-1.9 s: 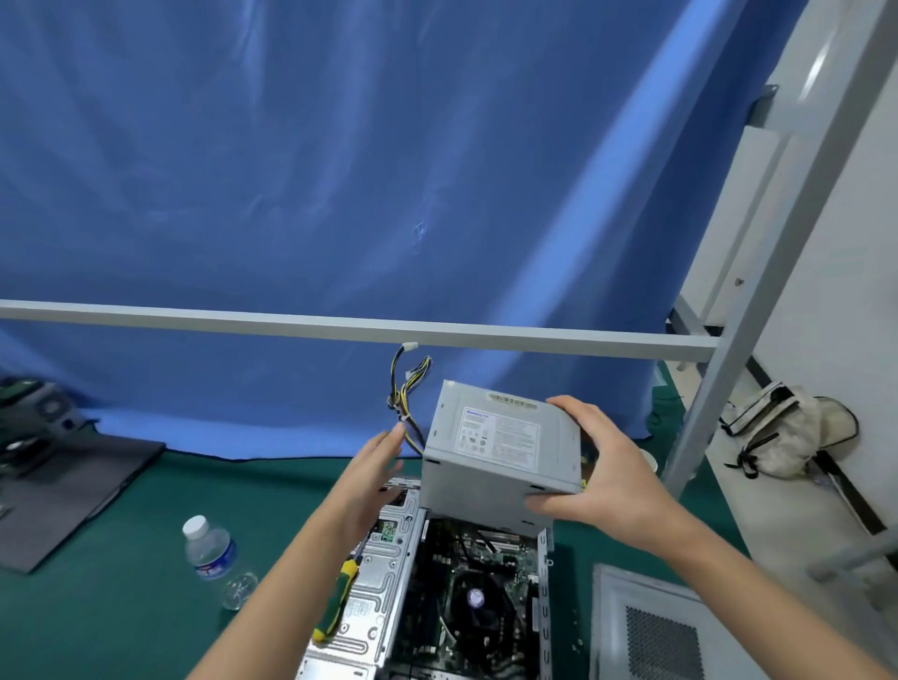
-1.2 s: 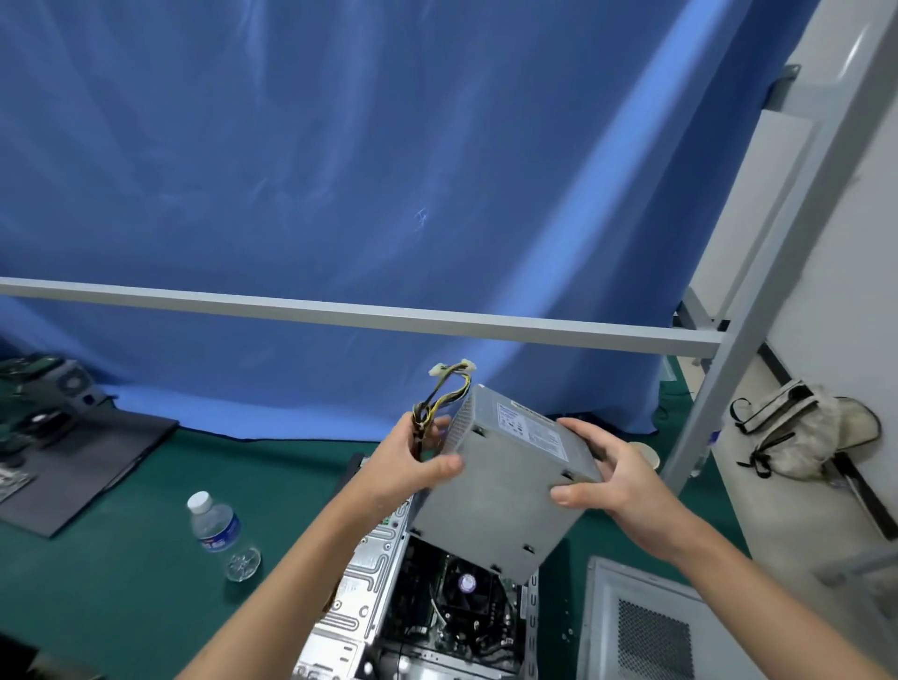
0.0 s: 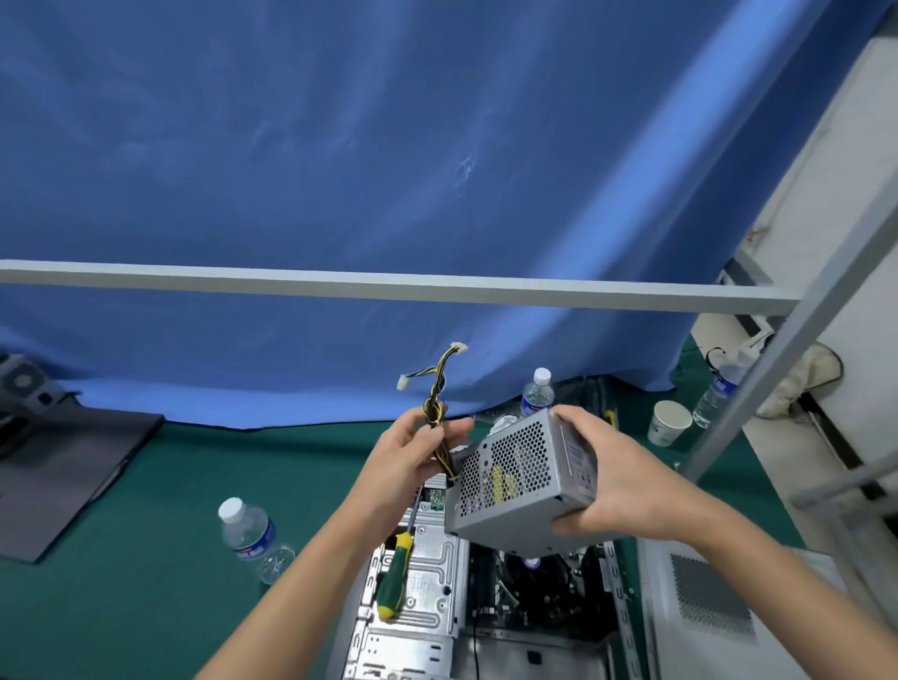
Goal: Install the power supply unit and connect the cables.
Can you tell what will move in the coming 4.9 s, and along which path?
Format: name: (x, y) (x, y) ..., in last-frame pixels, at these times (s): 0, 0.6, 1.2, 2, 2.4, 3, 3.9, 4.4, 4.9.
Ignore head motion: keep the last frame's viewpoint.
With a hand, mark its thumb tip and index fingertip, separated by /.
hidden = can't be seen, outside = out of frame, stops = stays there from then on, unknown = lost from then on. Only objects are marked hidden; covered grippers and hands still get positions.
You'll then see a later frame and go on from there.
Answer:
grey power supply unit: (526, 484) (536, 505) (531, 523) (529, 607) (525, 621) (521, 643) (515, 651) (538, 647) (541, 648)
yellow and black power cables: (435, 404) (430, 425) (447, 484) (487, 531) (499, 548) (491, 572) (485, 560) (486, 557) (484, 566)
left hand: (437, 432)/(448, 420) (435, 436)/(440, 446) (455, 482)/(454, 481) (493, 556)/(486, 580) (501, 562)/(484, 602) (487, 581)/(495, 592) (490, 604)/(486, 602) (513, 605)/(490, 592) (539, 622)/(498, 594)
right hand: (550, 532)/(534, 425) (547, 550)/(552, 426) (543, 570)/(538, 441) (525, 654)/(518, 523) outside/(511, 553) outside/(502, 578) outside/(495, 595) (568, 637)/(570, 584) (548, 627)/(564, 606)

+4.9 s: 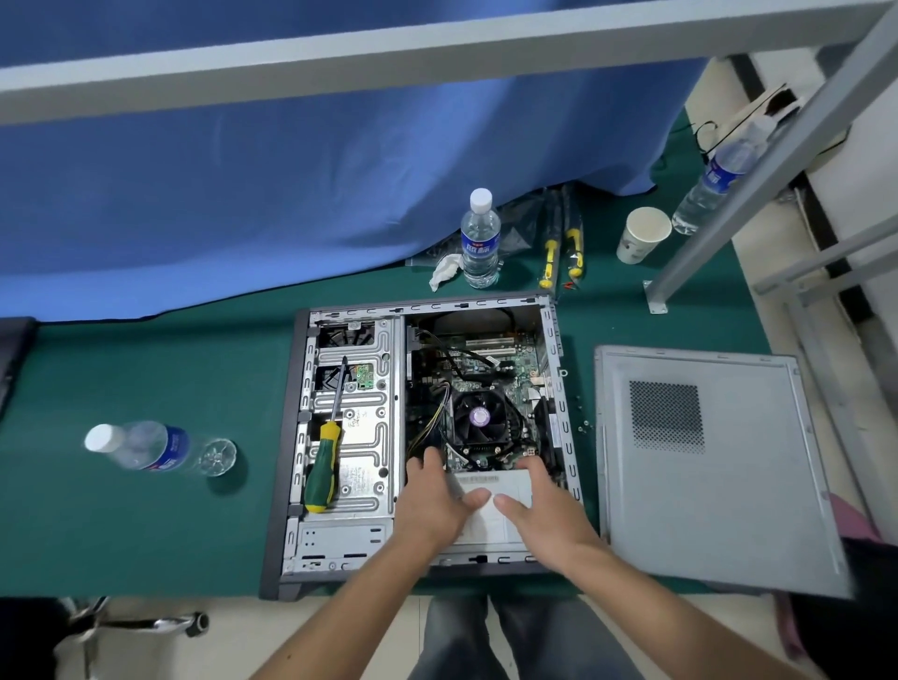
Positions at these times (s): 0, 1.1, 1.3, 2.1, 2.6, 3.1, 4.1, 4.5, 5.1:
grey power supply unit: (488, 508) (491, 511) (492, 512) (515, 510) (516, 511) (505, 510) (510, 512) (512, 514) (498, 511)
left hand: (485, 485)/(443, 461) (490, 486)/(460, 467) (490, 486)/(460, 466) (520, 503)/(491, 469) (515, 505)/(485, 465) (504, 501)/(435, 466) (514, 500)/(476, 525) (520, 515)/(467, 480) (493, 506)/(438, 471)
right hand: (494, 491)/(513, 462) (502, 484)/(512, 473) (503, 490)/(513, 475) (562, 449)/(563, 415) (561, 453)/(567, 423) (544, 504)/(564, 445) (543, 518)/(567, 449) (544, 520)/(561, 456) (539, 535)/(555, 471)

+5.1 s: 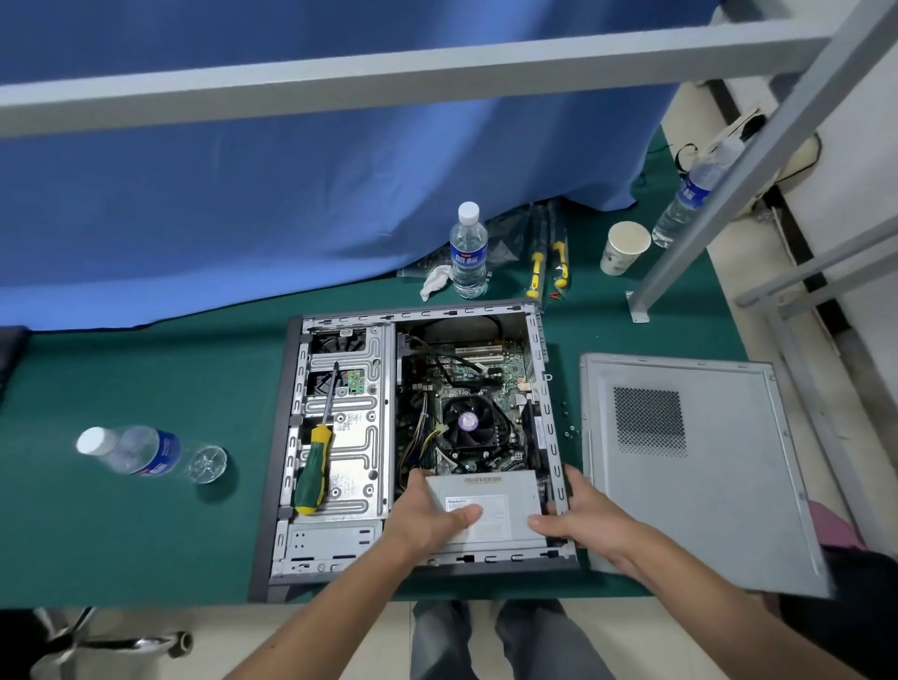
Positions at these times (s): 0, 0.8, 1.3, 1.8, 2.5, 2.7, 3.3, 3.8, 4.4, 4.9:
grey power supply unit: (485, 509) (480, 509) (476, 506) (469, 509) (472, 519) (473, 515) (473, 519) (481, 520) (483, 521) (500, 521)
left hand: (480, 503)/(427, 472) (484, 506)/(442, 468) (470, 500)/(437, 471) (462, 503)/(430, 473) (466, 518)/(444, 484) (467, 520)/(448, 480) (470, 531)/(447, 485) (481, 535)/(454, 492) (480, 531)/(454, 492) (489, 526)/(469, 488)
right hand: (525, 531)/(541, 470) (489, 491)/(516, 451) (479, 494)/(504, 458) (472, 500)/(497, 462) (472, 513)/(486, 479) (472, 516)/(486, 481) (473, 521)/(489, 484) (555, 415)/(557, 399) (529, 381)/(536, 389) (530, 379)/(540, 379)

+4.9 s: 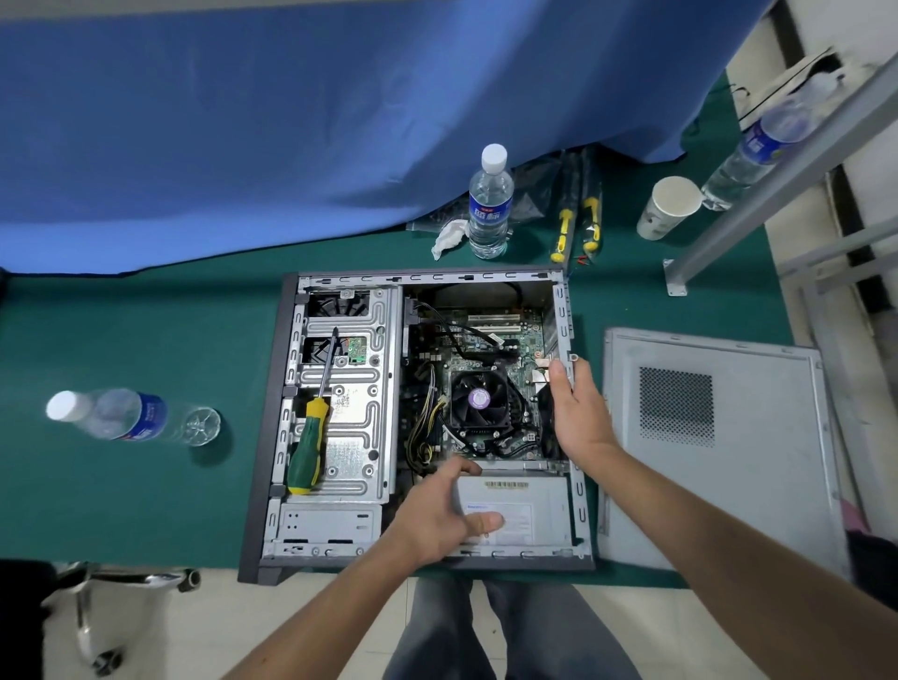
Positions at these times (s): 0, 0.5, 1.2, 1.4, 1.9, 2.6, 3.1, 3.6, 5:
yellow and black power cables: (424, 428) (424, 428) (424, 428) (424, 428) (424, 428) (424, 428) (458, 403) (453, 401) (433, 436)
left hand: (500, 519)/(479, 475) (511, 511)/(491, 478) (505, 508)/(494, 478) (506, 510)/(494, 477) (510, 507)/(496, 478) (518, 507)/(478, 451) (459, 427)/(448, 418) (431, 429)/(443, 422) (498, 421)/(500, 414)

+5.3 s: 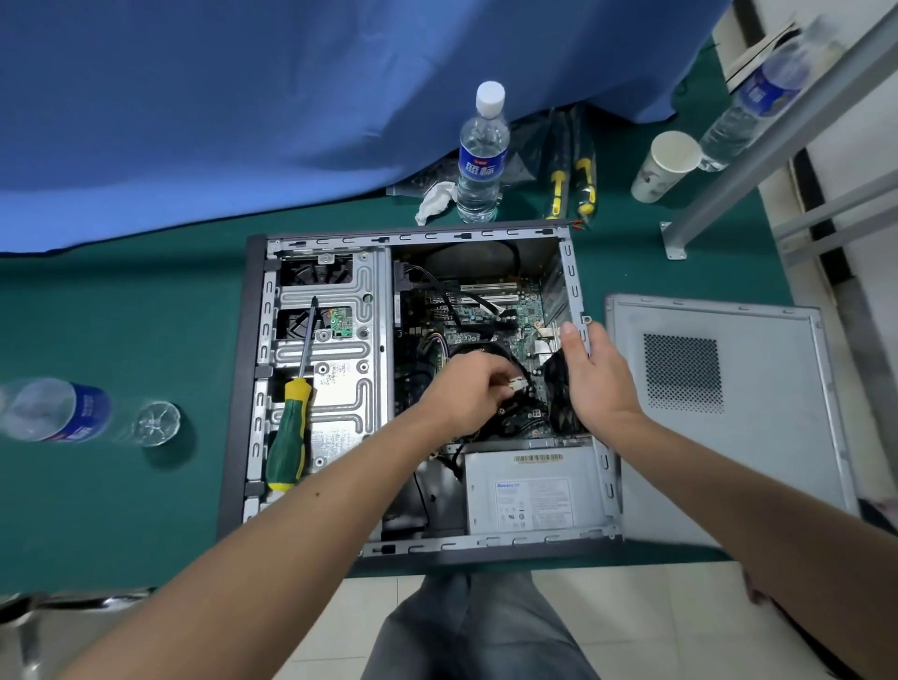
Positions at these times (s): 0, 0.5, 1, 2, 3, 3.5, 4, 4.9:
yellow and black power cables: (446, 407) (460, 412) (450, 414) (443, 383) (438, 393) (436, 393) (438, 388) (438, 384)
left hand: (504, 389)/(513, 376) (479, 394)/(495, 379) (496, 397)/(512, 385) (524, 398)/(532, 392) (520, 400)/(537, 398) (516, 402)/(530, 401) (517, 393)/(523, 402) (530, 402)/(526, 406)

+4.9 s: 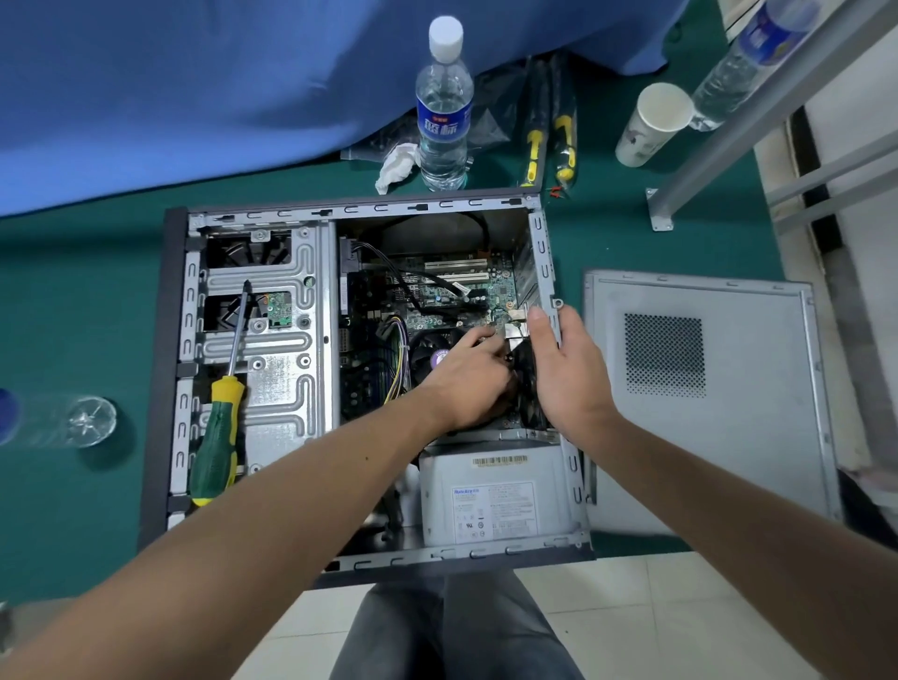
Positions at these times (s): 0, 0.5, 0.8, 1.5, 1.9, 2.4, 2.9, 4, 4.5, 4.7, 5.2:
yellow and black power cables: (398, 373) (395, 374) (396, 378) (397, 374) (395, 377) (412, 384) (393, 410) (392, 410) (379, 455) (379, 462) (388, 415)
left hand: (498, 390)/(494, 394) (497, 389)/(497, 388) (504, 389)/(503, 391) (499, 385)/(501, 389) (496, 388)/(496, 394) (459, 374)/(483, 357) (330, 310)/(321, 265) stops
right hand: (535, 307)/(533, 323) (532, 308)/(531, 317) (532, 311)/(532, 327) (535, 308)/(535, 322) (532, 311)/(534, 328) (538, 309)/(539, 330) (533, 309)/(540, 313) (400, 331)/(387, 330) (362, 381)/(339, 361) (369, 392)/(337, 373) (398, 331)/(379, 329)

